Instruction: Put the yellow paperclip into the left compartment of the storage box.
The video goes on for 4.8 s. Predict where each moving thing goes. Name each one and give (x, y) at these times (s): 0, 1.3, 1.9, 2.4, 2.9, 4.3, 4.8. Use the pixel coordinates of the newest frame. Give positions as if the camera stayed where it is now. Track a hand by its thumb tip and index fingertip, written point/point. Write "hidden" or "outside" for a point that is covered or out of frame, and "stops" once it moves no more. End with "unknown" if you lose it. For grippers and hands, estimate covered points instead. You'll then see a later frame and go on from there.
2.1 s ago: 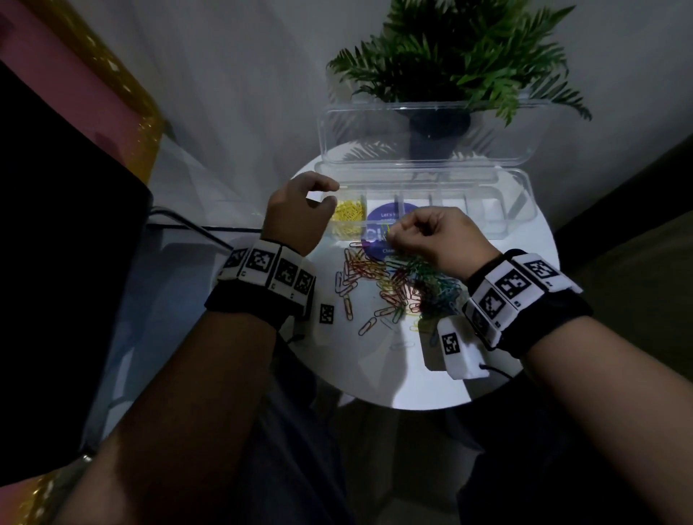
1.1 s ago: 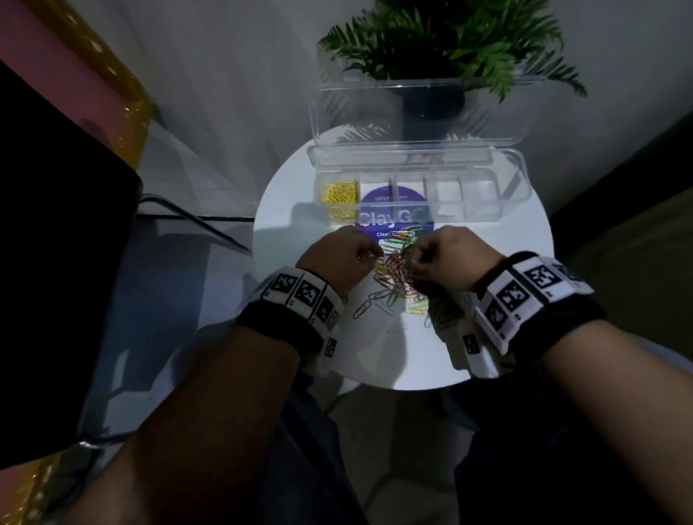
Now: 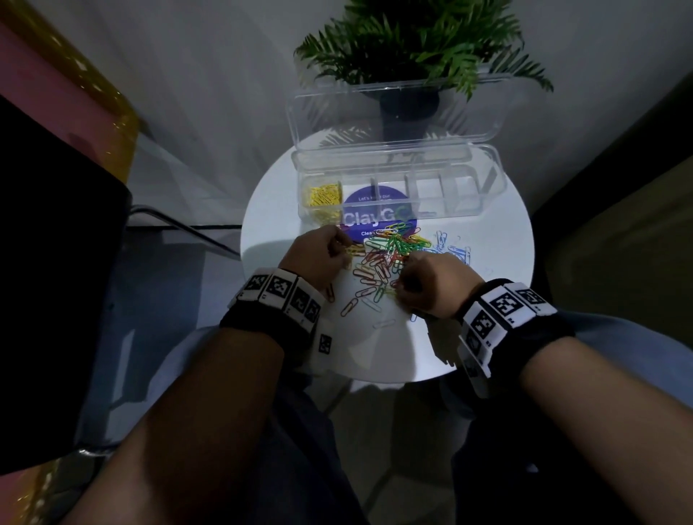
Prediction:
small bunch of yellow paperclips: hidden (401, 249) (390, 239) (353, 197) hidden hidden hidden
left hand: (346, 257)/(350, 245) (340, 254)/(340, 246) (316, 203)/(318, 198) (301, 194)/(307, 189) (320, 227)/(325, 225) (322, 275)/(330, 267) (329, 274)/(331, 273)
right hand: (401, 289)/(407, 293) (409, 250)/(400, 244) (397, 242)/(392, 238) (361, 197)/(357, 191) (351, 189)/(346, 192) (364, 262)/(368, 258) (365, 253)/(370, 253)

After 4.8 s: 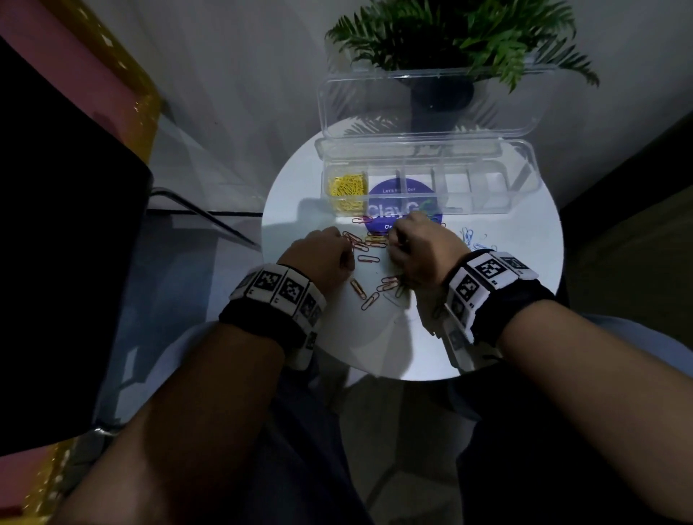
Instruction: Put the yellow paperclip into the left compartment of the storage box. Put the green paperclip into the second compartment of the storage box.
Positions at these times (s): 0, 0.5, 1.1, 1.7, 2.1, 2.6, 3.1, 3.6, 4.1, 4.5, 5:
left hand: (351, 266)/(352, 265) (350, 266)/(346, 262) (359, 248)/(352, 243) (341, 223)/(338, 223) (337, 174)/(346, 170) (341, 198)/(347, 188) (336, 208)/(346, 187) (325, 204)/(338, 191) (384, 254)/(387, 246) (378, 265)/(378, 262) (415, 285)/(414, 275)
right hand: (389, 247)/(394, 247) (400, 234)/(388, 235) (402, 242)/(383, 232) (383, 248)/(379, 246) (383, 247)/(372, 239) (380, 246)/(378, 246) (372, 257)/(378, 253) (354, 168)/(353, 166) (423, 255)/(421, 256) (443, 273)/(430, 263) (450, 303)/(446, 293)

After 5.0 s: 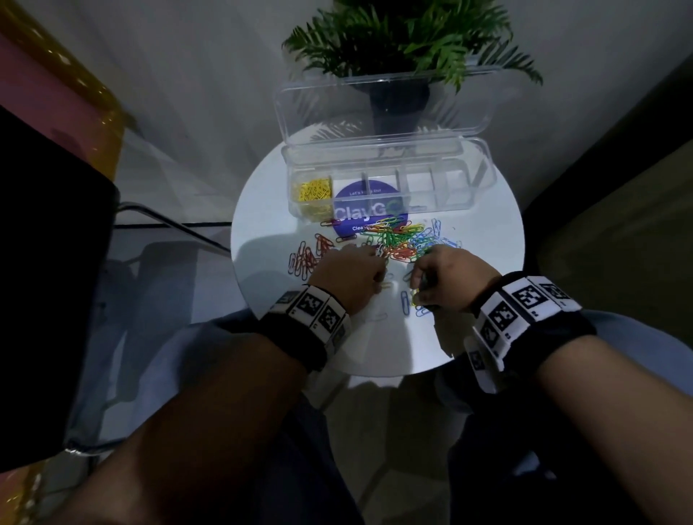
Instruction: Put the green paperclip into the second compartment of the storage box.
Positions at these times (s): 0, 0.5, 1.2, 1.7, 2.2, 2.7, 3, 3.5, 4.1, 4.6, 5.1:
yellow paperclip: hidden hidden hidden hidden hidden (404, 235) (404, 238) (396, 234) (374, 218) hidden hidden
left hand: (383, 284)/(382, 274) (373, 263)/(372, 266) (393, 239)/(390, 241) (360, 228)/(358, 234) (352, 239)/(353, 243) (348, 234)/(348, 236) (346, 235)/(346, 238) (311, 162)/(316, 165) (372, 218)/(375, 210) (302, 164)/(304, 152) (362, 244)/(369, 234)
right hand: (417, 299)/(413, 290) (418, 267)/(422, 270) (405, 256)/(404, 244) (417, 280)/(417, 278) (408, 268)/(410, 273) (421, 240)/(403, 232) (415, 235)/(415, 236) (405, 240)/(410, 245) (370, 228)/(377, 234) (318, 179)/(311, 176) (415, 237)/(411, 233)

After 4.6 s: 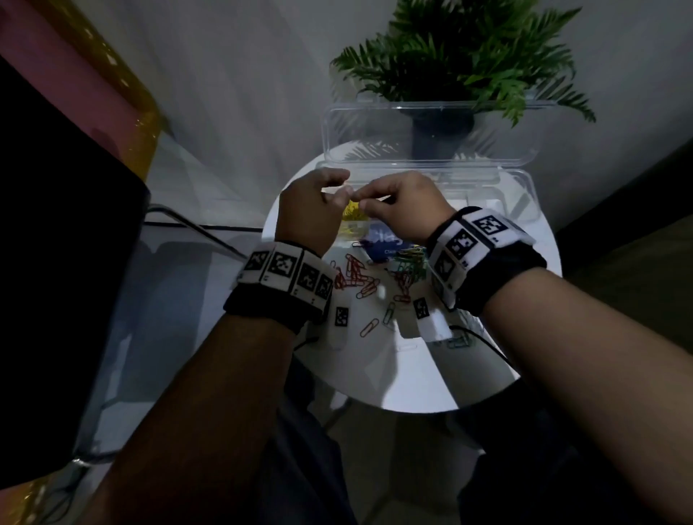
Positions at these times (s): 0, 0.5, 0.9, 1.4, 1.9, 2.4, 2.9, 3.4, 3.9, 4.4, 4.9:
left hand: (346, 184)/(348, 172) (396, 270)/(403, 259) (380, 279)/(392, 269) (397, 284)/(416, 274) (400, 270)/(421, 256) (392, 263)/(398, 259) (403, 263)/(400, 259) (410, 263)/(408, 262) (372, 254)/(373, 253) (387, 265)/(385, 259) (378, 262)/(378, 258)
right hand: (361, 201)/(353, 197) (453, 267)/(447, 262) (450, 290)/(437, 272) (444, 294)/(430, 284) (447, 290)/(431, 289) (429, 272)/(421, 263) (431, 280)/(430, 277) (458, 281)/(442, 278) (433, 290)/(439, 290) (439, 268)/(435, 268) (414, 261)/(413, 257)

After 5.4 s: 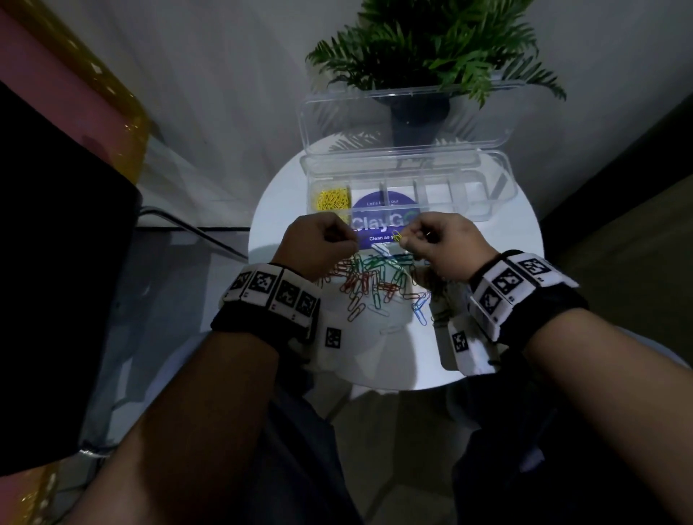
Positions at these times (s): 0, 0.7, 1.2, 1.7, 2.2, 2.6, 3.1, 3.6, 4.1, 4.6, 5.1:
yellow paperclip: (397, 237) (363, 198) hidden hidden hidden hidden hidden hidden hidden hidden hidden
left hand: (355, 249)/(355, 242) (321, 188)/(328, 179) (313, 221)/(322, 219) (343, 193)/(340, 194) (333, 197)/(325, 205) (341, 180)/(335, 183) (393, 270)/(399, 256) (414, 268)/(413, 259) (398, 271)/(398, 265) (410, 281)/(426, 279) (398, 268)/(398, 264)
right hand: (402, 241)/(403, 240) (373, 205)/(369, 200) (380, 187)/(370, 185) (385, 210)/(379, 209) (385, 210)/(379, 207) (395, 215)/(387, 203) (454, 280)/(445, 280) (456, 293)/(461, 293) (449, 289)/(455, 294) (458, 305)/(455, 299) (431, 287)/(418, 277)

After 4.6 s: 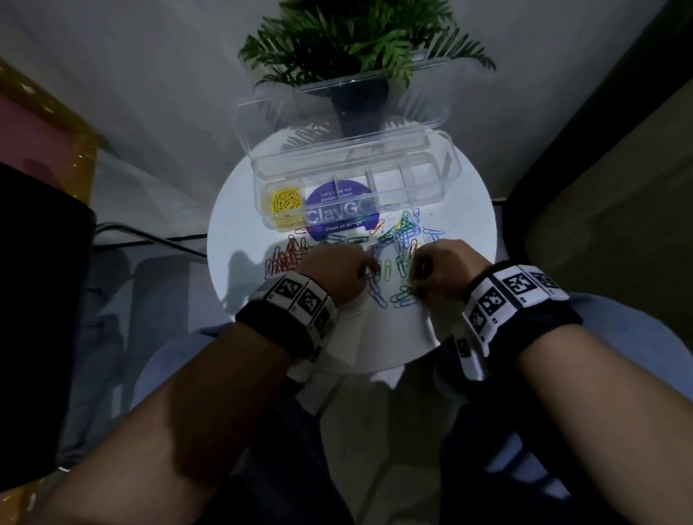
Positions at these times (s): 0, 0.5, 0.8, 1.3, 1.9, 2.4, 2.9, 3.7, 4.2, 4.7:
yellow paperclip: hidden hidden hidden (410, 282) (410, 282) (408, 281) (407, 278) (405, 272) (376, 239) (277, 193)
left hand: (365, 266)/(383, 262) (352, 255)/(354, 251) (356, 239)/(361, 235) (362, 233)/(377, 227) (363, 252)/(374, 249) (378, 261)/(366, 258) (356, 242)/(348, 243) (338, 244)/(334, 246) (286, 178)/(289, 175) (271, 237)/(279, 234)
right hand: (415, 285)/(413, 279) (386, 269)/(375, 262) (388, 274)/(387, 271) (421, 237)/(403, 224) (426, 247)/(414, 244) (415, 280)/(411, 274) (409, 268)/(420, 274) (414, 267)/(416, 275) (381, 251)/(383, 244) (279, 184)/(273, 179)

